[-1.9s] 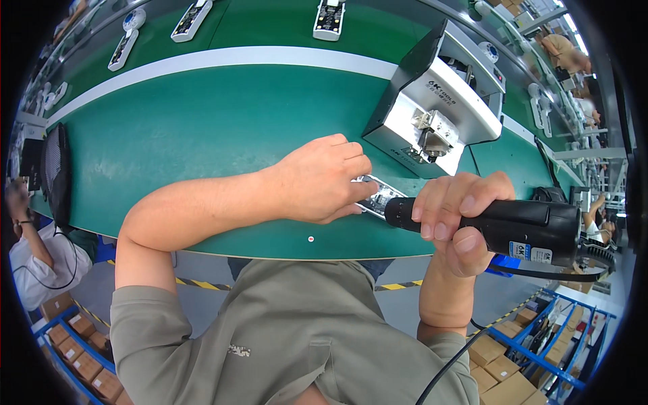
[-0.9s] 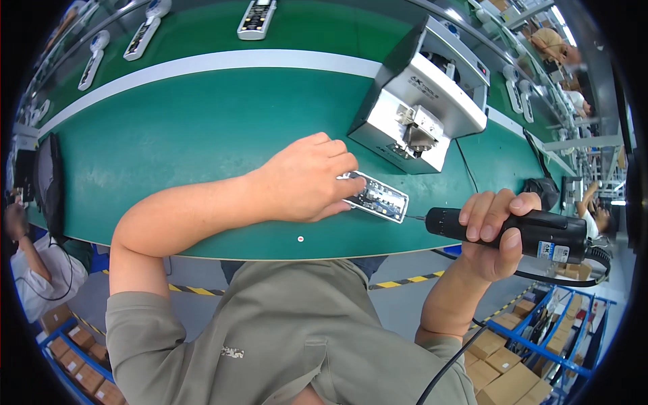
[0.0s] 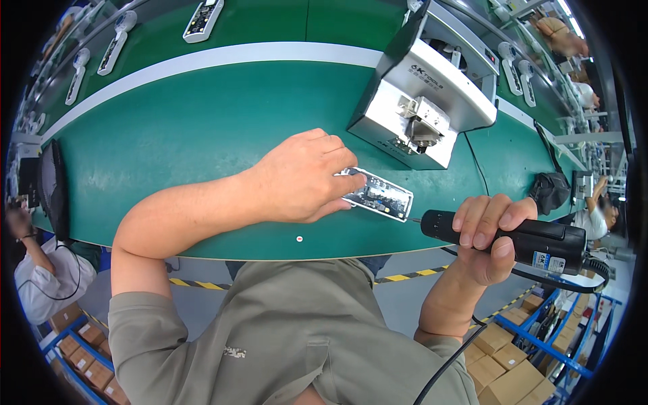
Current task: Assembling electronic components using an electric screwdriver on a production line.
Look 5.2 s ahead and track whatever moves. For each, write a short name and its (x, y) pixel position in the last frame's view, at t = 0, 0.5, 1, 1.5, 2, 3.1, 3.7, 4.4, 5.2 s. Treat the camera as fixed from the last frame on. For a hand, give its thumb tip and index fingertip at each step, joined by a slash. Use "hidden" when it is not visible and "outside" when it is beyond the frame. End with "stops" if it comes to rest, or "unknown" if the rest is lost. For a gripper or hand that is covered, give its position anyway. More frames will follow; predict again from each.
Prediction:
black electric screwdriver: (503, 236) (503, 237) (489, 221) (499, 216) (568, 206) (513, 172) (555, 183) (524, 205) (509, 209)
white handheld fan with exposed circuit board: (359, 187) (248, 194) (183, 6) stops
white handheld fan with exposed circuit board: (206, 15) (206, 15) (206, 15) (136, 15) (401, 214) hidden (410, 198) stops
left hand: (344, 199)/(359, 179) (298, 160)/(311, 139) outside (144, 28)/(135, 28) (368, 217)/(398, 189) unknown
right hand: (503, 251)/(512, 222) (511, 238)/(515, 208) (479, 213)/(485, 186) (487, 215)/(493, 185) (565, 196)/(578, 172) (492, 173)/(503, 142) (560, 180)/(572, 151) (516, 217)/(528, 176) (479, 234)/(498, 198)

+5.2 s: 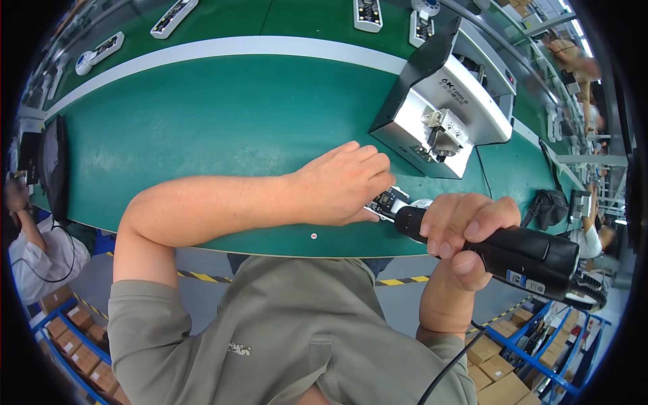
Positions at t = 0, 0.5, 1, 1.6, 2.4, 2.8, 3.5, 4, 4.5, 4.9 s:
black electric screwdriver: (491, 246) (546, 210) (493, 215) (471, 192) (471, 193) (545, 236) (515, 240) (465, 244) (437, 255) (499, 276)
white handheld fan with exposed circuit board: (395, 206) (396, 212) (388, 210) (384, 206) (383, 210) (395, 216) (393, 214) (366, 204) (354, 197) (340, 223)
left hand: (370, 210)/(388, 182) (352, 206)/(372, 165) (345, 209)/(357, 176) (349, 206)/(358, 176) (347, 205)/(352, 176) (346, 204)/(354, 173) (348, 204)/(358, 173) (350, 203)/(353, 175) (350, 202)/(350, 177) (315, 192)/(317, 165)
right hand: (452, 269)/(480, 231) (544, 198)/(559, 177) (486, 213)/(501, 164) (459, 195)/(465, 147) (408, 198)/(440, 150) (561, 242)/(589, 207) (517, 238)/(533, 200) (447, 261)/(463, 211) (388, 275)/(419, 236) (511, 303)/(532, 264)

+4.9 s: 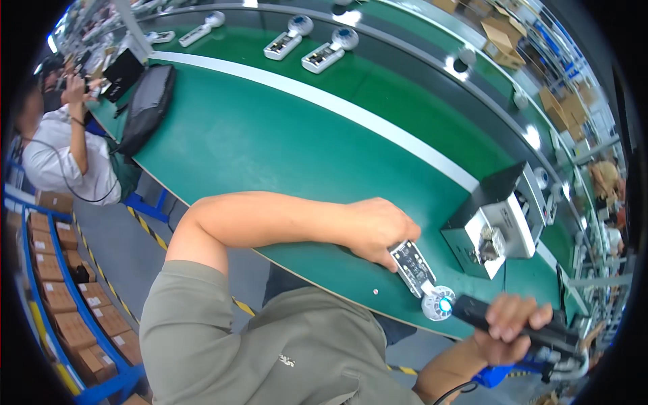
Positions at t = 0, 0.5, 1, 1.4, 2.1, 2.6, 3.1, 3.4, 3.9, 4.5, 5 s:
black electric screwdriver: (514, 326) (507, 300) (506, 300) (499, 298) (486, 283) (496, 284) (545, 327) (548, 298) (530, 288) (522, 274) (546, 283)
white handheld fan with exposed circuit board: (420, 278) (381, 87) (373, 73) stops
white handheld fan with exposed circuit board: (542, 182) (542, 182) (542, 182) (542, 182) (519, 156) (479, 248) (471, 284) (457, 273) (448, 267) stops
left hand: (388, 260)/(399, 240) (334, 81)/(343, 64) (412, 108)/(428, 93) (478, 152)/(486, 144) (476, 136)/(483, 128) (395, 217)/(421, 196) (416, 270)/(442, 258) (417, 270)/(434, 261) stops
right hand: (521, 343)/(536, 319) (499, 290)/(510, 280) (482, 289)/(501, 280) (476, 291)/(497, 277) (474, 289)/(486, 272) (476, 290)/(494, 271) (541, 329)/(554, 305) (545, 298)/(557, 282) (530, 293)/(540, 265) (516, 278)/(522, 258) (551, 287)/(562, 265)

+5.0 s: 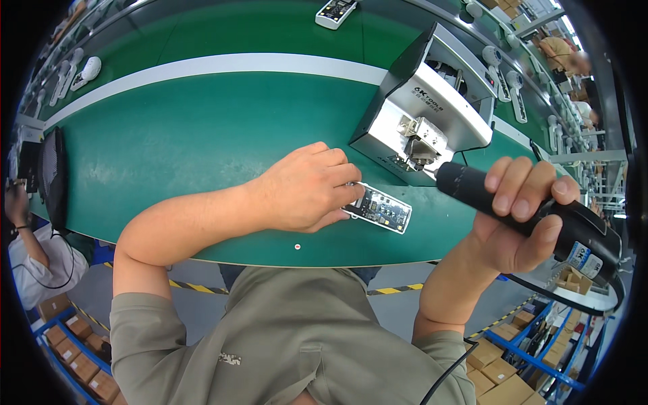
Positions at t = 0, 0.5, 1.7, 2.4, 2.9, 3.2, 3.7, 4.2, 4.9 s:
black electric screwdriver: (529, 212) (514, 194) (525, 197) (507, 232) (504, 224) (531, 235) (522, 199) (486, 239) (464, 245)
right hand: (540, 223)/(551, 174) (518, 205)/(525, 153) (523, 209)/(531, 161) (512, 234)/(520, 198) (498, 223)/(506, 201) (535, 238)/(546, 209) (522, 200)/(530, 158) (482, 258)/(500, 207) (452, 268)/(463, 229)

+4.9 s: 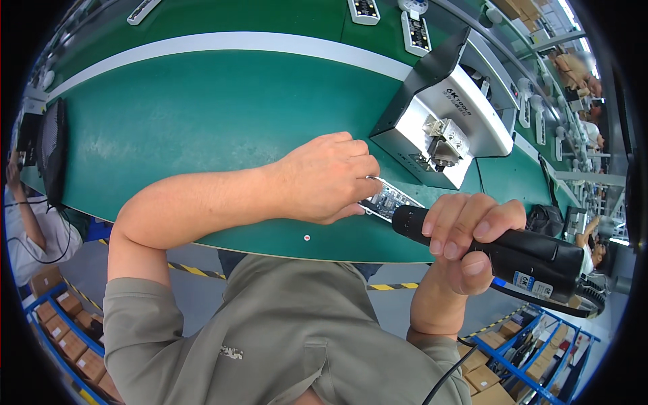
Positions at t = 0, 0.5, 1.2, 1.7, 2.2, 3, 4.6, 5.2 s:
black electric screwdriver: (488, 246) (542, 227) (522, 260) (510, 261) (508, 265) (510, 267) (515, 263) (536, 272)
white handheld fan with exposed circuit board: (377, 195) (383, 201) (394, 205) (411, 206) (406, 212) (309, 90) outside outside
left hand: (355, 202)/(373, 186) (356, 203)/(371, 185) (354, 203)/(372, 186) (354, 200)/(374, 184) (357, 203)/(375, 186) (278, 93)/(303, 66) (424, 156)/(429, 155) (415, 195)/(424, 191)
right hand: (474, 269)/(488, 229) (552, 239)/(566, 210) (529, 268)/(545, 232) (509, 270)/(519, 241) (502, 273)/(511, 250) (509, 270)/(521, 238) (511, 258)/(531, 233) (541, 293)/(566, 256)

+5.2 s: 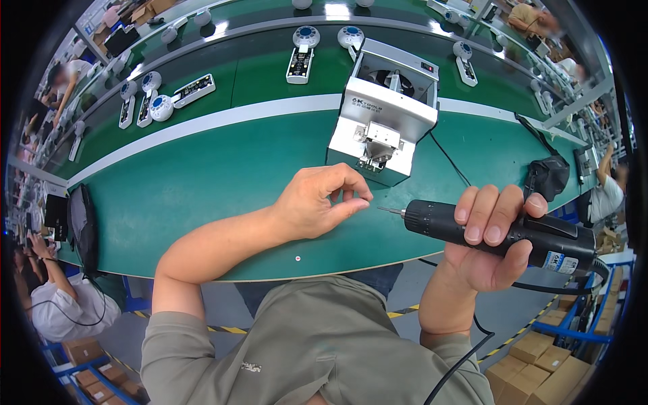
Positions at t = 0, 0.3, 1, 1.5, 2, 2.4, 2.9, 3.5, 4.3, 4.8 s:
black electric screwdriver: (501, 231) (493, 219) (477, 202) (480, 214) (495, 201) (478, 183) (459, 169) (448, 160) (442, 129) (446, 126)
white handheld fan with exposed circuit board: (302, 55) (302, 55) (302, 55) (257, 71) (303, 162) (350, 177) (344, 174) (335, 167) stops
left hand: (360, 203)/(361, 197) (363, 207)/(365, 202) (373, 179)/(372, 158) (250, 79)/(264, 70) (307, 175)/(311, 167) (339, 207)/(340, 197) (336, 210)/(340, 197) (335, 206)/(338, 195) (336, 213)/(342, 195) (344, 208)/(343, 195)
right hand: (522, 254)/(538, 193) (522, 243)/(534, 181) (501, 216)/(507, 169) (489, 221)/(495, 190) (508, 207)/(512, 168) (484, 187)/(486, 149) (458, 171)/(459, 139) (444, 166)/(443, 140) (447, 128)/(445, 104) (445, 118)/(451, 101)

